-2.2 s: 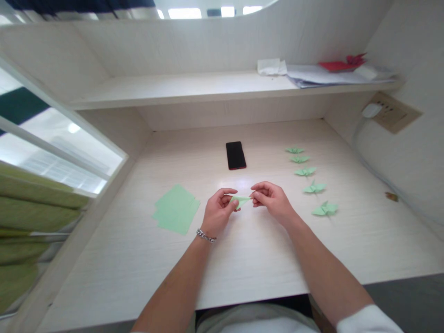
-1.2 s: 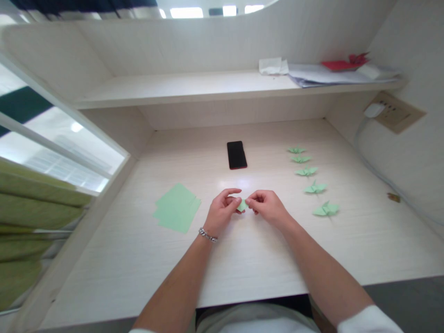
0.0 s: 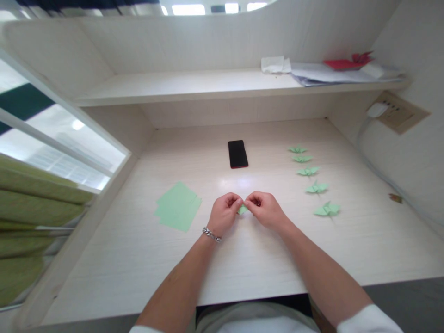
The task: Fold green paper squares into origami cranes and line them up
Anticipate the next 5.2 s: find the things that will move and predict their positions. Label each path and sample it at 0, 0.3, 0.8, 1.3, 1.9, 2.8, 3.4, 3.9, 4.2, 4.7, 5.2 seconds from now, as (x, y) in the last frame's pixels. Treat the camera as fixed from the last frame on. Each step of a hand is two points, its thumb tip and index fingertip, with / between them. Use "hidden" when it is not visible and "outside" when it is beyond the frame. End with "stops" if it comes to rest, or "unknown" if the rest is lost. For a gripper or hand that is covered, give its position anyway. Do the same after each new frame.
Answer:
folded green origami paper: (243, 208) (244, 205) (245, 205) (243, 198) (243, 197) (248, 205) (248, 204) (242, 200) (246, 195) stops
left hand: (245, 201)/(242, 205) (244, 197)/(245, 202) (248, 200)/(246, 203) (246, 200)/(244, 200) (244, 201)/(243, 200) (248, 203)/(248, 205) (248, 202)/(248, 203) (243, 198)/(242, 199) (248, 203)/(246, 191) (243, 196)/(243, 195) (242, 196)/(242, 196)
right hand: (246, 203)/(246, 207) (249, 201)/(249, 204) (249, 201)/(249, 205) (253, 196)/(252, 199) (253, 195)/(253, 197) (251, 200)/(251, 203) (254, 198)/(252, 201) (258, 196)/(255, 197) (250, 195)/(248, 186) (246, 200)/(247, 182) (248, 194)/(247, 197)

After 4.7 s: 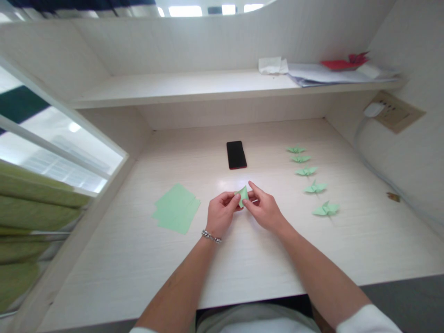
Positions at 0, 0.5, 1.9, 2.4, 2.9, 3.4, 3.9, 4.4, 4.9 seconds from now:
folded green origami paper: (243, 196) (243, 197) (243, 200) (244, 202) (243, 203) (243, 204) (243, 202) (241, 200) (239, 206)
left hand: (242, 197)/(241, 196) (241, 197)/(240, 197) (239, 195)/(239, 196) (239, 196)/(238, 197) (239, 196)/(238, 198) (238, 197)/(238, 198) (237, 197)/(238, 199) (242, 203)/(240, 195) (243, 209)/(243, 192)
right hand: (244, 201)/(246, 183) (246, 195)/(246, 198) (246, 198)/(244, 196) (246, 201)/(244, 199) (246, 204)/(244, 200) (246, 204)/(243, 200) (245, 201)/(242, 199) (248, 200)/(241, 195) (245, 206)/(238, 201)

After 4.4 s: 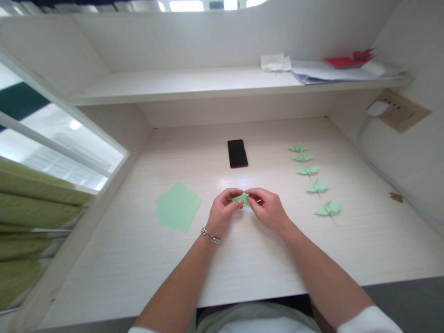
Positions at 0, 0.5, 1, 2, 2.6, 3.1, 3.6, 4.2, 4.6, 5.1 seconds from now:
left hand: (244, 202)/(242, 194) (244, 208)/(245, 191) (240, 202)/(241, 192) (237, 197)/(238, 190) (234, 200)/(237, 187) (235, 200)/(237, 185) (239, 196)/(239, 187) (244, 195)/(246, 195) (244, 199)/(247, 198) (245, 204)/(246, 211)
right hand: (250, 199)/(243, 194) (246, 205)/(239, 200) (249, 201)/(244, 198) (247, 204)/(244, 199) (246, 206)/(241, 201) (246, 205)/(241, 201) (243, 199)/(245, 196) (247, 198)/(246, 199) (247, 197)/(246, 193) (254, 190)/(252, 187)

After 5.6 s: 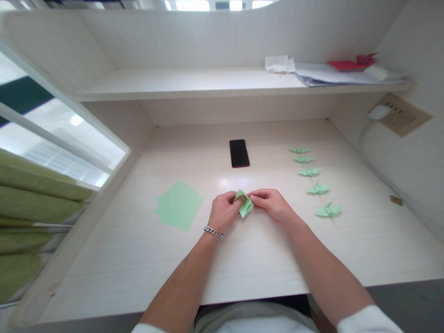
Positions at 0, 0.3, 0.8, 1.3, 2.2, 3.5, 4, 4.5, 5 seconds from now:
left hand: (244, 197)/(245, 203) (246, 199)/(248, 200) (241, 196)/(240, 194) (243, 199)/(243, 197) (248, 201)/(246, 198) (250, 201)/(248, 198) (249, 200)/(247, 197) (250, 204)/(248, 199) (247, 203)/(247, 195)
right hand: (250, 199)/(247, 197) (250, 201)/(246, 197) (247, 202)/(247, 197) (248, 198)/(245, 198) (251, 204)/(248, 198) (254, 208)/(249, 200) (252, 204)/(248, 201) (250, 206)/(248, 200) (251, 201)/(248, 199)

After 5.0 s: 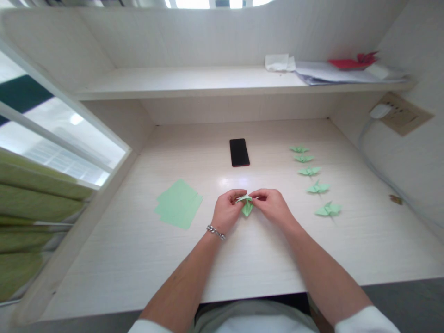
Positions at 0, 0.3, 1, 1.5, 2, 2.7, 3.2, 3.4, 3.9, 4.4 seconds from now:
left hand: (247, 202)/(247, 194) (250, 203)/(247, 193) (244, 198)/(239, 188) (247, 202)/(246, 196) (248, 205)/(249, 202) (250, 208)/(247, 213) (249, 212)/(246, 216) (249, 213)/(247, 216) (249, 208)/(247, 210) (245, 200)/(247, 197)
right hand: (251, 200)/(248, 198) (251, 200)/(248, 197) (243, 208)/(245, 193) (249, 200)/(246, 196) stops

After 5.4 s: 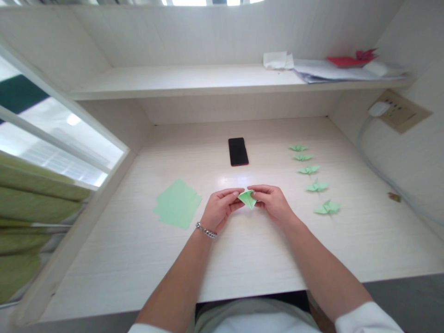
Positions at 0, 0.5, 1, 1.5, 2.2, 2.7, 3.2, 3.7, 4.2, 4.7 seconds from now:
folded green origami paper: (247, 198) (248, 204) (248, 205) (249, 204) (247, 204) (247, 205) (247, 200) (247, 201) (248, 205) (250, 208)
left hand: (239, 193)/(243, 190) (243, 200)/(247, 195) (245, 204)/(247, 198) (244, 201)/(248, 196) (246, 201)/(246, 199) (246, 200)/(246, 197) (245, 196)/(245, 195) (247, 197)/(244, 196) (251, 200)/(246, 201) (252, 201)/(250, 203)
right hand: (251, 194)/(248, 189) (247, 200)/(247, 196) (246, 203)/(247, 200) (246, 200)/(247, 199) (247, 199)/(244, 198) (246, 200)/(242, 197) (244, 203)/(243, 193) (243, 204)/(243, 195) (246, 199)/(245, 195) (246, 199)/(246, 197)

